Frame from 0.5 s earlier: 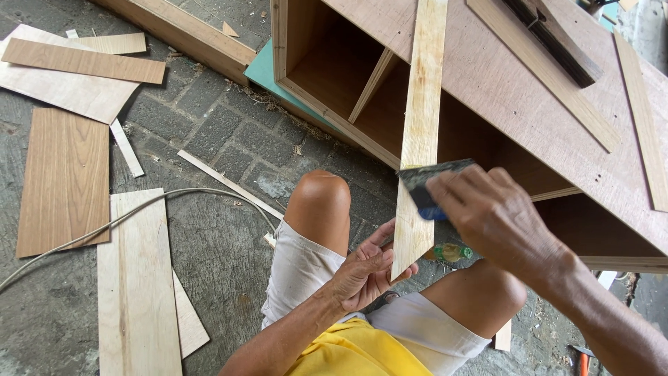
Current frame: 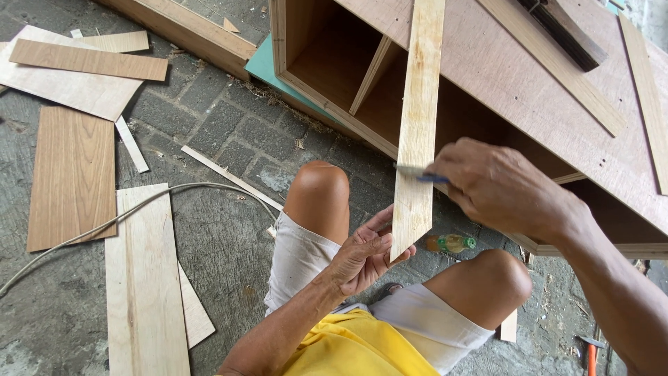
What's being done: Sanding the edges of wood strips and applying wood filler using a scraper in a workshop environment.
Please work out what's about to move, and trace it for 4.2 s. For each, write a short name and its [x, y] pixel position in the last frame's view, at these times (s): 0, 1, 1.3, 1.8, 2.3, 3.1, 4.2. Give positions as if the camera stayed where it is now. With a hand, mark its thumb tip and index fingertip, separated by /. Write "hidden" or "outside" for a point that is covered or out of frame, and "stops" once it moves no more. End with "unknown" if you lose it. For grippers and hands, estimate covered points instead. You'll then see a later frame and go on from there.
long pale wood strip with mitered end: [420, 123] [423, 136] [429, 140] [433, 144] [435, 147] [431, 146] [363, 109]
scraper with black and blue grip: [422, 174] [445, 230] [461, 242] [456, 250] [462, 262] [490, 247] [614, 254]
left hand: [389, 241]/[401, 210] [402, 172]/[434, 167] [410, 175]/[440, 166] [417, 178]/[442, 165] [417, 178]/[442, 163] [414, 178]/[439, 164] [323, 158]/[365, 159]
right hand: [440, 192]/[426, 175] [469, 250]/[450, 217] [477, 271]/[469, 229] [480, 274]/[464, 245] [478, 292]/[465, 252] [512, 269]/[491, 241] [638, 268]/[624, 240]

